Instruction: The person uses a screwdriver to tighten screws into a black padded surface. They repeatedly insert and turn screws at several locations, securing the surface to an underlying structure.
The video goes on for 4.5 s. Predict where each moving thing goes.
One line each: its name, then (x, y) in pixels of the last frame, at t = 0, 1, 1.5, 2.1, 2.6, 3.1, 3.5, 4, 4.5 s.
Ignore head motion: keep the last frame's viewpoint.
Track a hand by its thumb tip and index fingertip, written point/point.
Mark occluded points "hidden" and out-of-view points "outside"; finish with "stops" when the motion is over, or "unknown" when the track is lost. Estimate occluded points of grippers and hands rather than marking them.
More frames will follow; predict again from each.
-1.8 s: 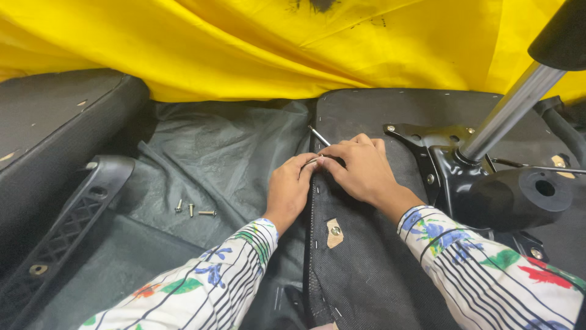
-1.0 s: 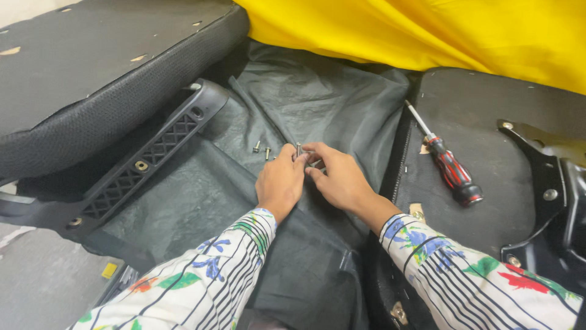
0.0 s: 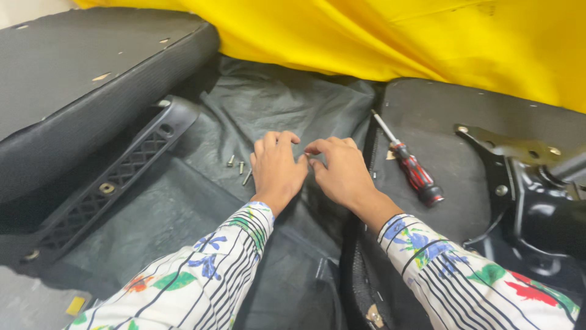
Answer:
red and black screwdriver: (408, 163) (391, 153) (440, 152) (427, 167) (411, 161) (414, 159) (420, 166) (418, 161) (411, 162)
silver screw: (361, 208) (361, 208) (361, 208) (361, 208) (371, 206) stops
left hand: (305, 158)/(296, 140) (368, 167)/(341, 146) (378, 218)/(369, 197) (376, 213)/(365, 197) (375, 208)/(365, 196) stops
right hand: (313, 162)/(309, 151) (391, 166)/(413, 154) (463, 127)/(473, 134) (436, 127)/(464, 127) (431, 118)/(454, 98) (447, 112)/(427, 93) (469, 117)/(441, 89) (461, 104)/(430, 90) (444, 105)/(407, 94)

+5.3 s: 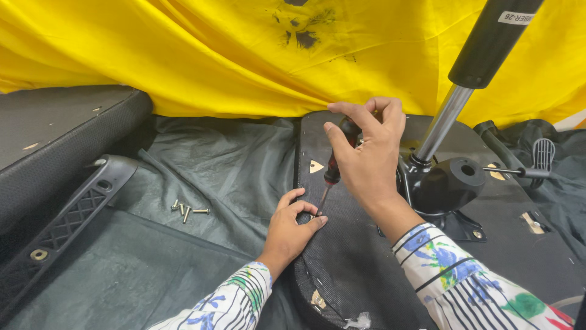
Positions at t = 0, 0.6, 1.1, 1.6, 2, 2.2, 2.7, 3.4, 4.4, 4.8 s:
red and black screwdriver: (335, 166) (322, 165) (326, 165) (329, 166) (338, 168) (342, 169) (337, 166) (340, 166) (337, 167) (331, 167)
right hand: (328, 129)/(334, 108) (320, 128)/(318, 116) (326, 130)/(329, 112) (334, 133)/(333, 109) (330, 139)/(345, 123) (337, 137)/(358, 114) (342, 131)/(351, 111) (349, 129)/(353, 111) (346, 132)/(352, 114) (342, 126)/(344, 106)

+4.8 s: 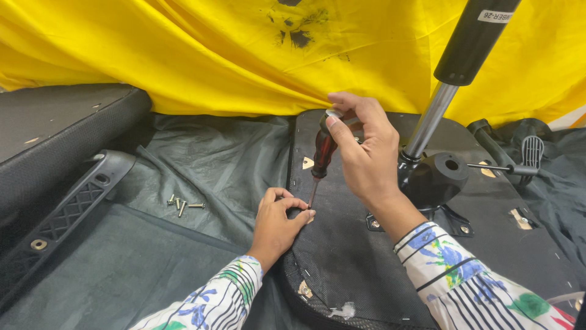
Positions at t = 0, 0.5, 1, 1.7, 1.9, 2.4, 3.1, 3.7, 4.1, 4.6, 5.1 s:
right hand: (331, 119)/(334, 100) (333, 125)/(323, 110) (339, 115)/(325, 114) (326, 120)/(324, 106) (333, 120)/(317, 111) (334, 120)/(316, 115) (319, 117)/(308, 106) (329, 121)/(312, 117) (336, 121)/(316, 113) (322, 128)/(303, 120) (327, 121)/(308, 117)

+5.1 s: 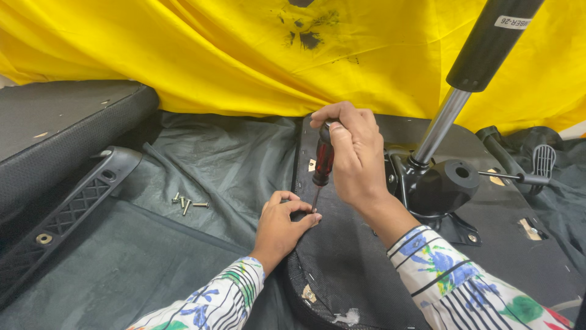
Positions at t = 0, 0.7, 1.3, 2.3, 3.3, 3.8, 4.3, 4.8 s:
left hand: (318, 218)/(310, 211) (318, 219)/(310, 210) (317, 220)/(308, 211) (318, 220)/(308, 210) (329, 240)/(310, 194) stops
right hand: (334, 125)/(316, 120) (332, 126)/(317, 120) (337, 124)/(321, 116) (327, 122)/(316, 114) (320, 118)/(321, 116) (314, 122)/(321, 121) (328, 120)/(317, 114) (329, 120)/(322, 113)

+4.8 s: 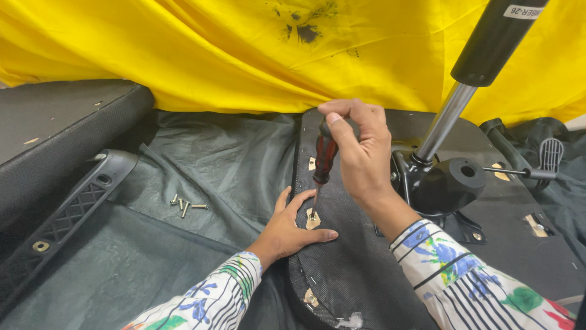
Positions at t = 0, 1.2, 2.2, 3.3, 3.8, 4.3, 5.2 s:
right hand: (331, 117)/(322, 109) (343, 123)/(324, 115) (338, 118)/(321, 110) (329, 112)/(328, 112) (331, 113)/(331, 111) (323, 122)/(328, 114) (331, 115)/(333, 114)

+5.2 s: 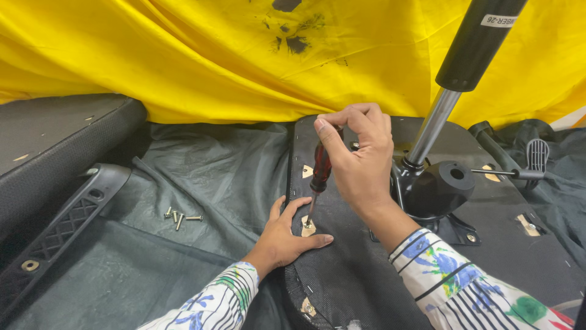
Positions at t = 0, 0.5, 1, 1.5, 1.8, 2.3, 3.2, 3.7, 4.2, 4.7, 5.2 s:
red and black screwdriver: (320, 172) (316, 174) (316, 175) (316, 175) (311, 177) (313, 175) (326, 174) (336, 167) (334, 193) (340, 212) (340, 224)
left hand: (328, 243)/(307, 199) (329, 242)/(308, 199) (328, 243)/(307, 200) (330, 242)/(308, 199) (330, 244)/(306, 201) (331, 243)/(308, 199) (319, 225)/(311, 208) (316, 226)/(303, 220) (313, 229)/(303, 216) (314, 233)/(293, 204) (313, 235)/(300, 209)
right hand: (322, 125)/(325, 124) (318, 136)/(310, 123) (321, 134)/(314, 122) (327, 136)/(306, 123) (302, 137)/(299, 123) (309, 126)/(311, 123) (327, 130)/(326, 125) (320, 174)/(316, 178) (330, 206)/(342, 200) (336, 222)/(351, 221) (331, 232)/(343, 232)

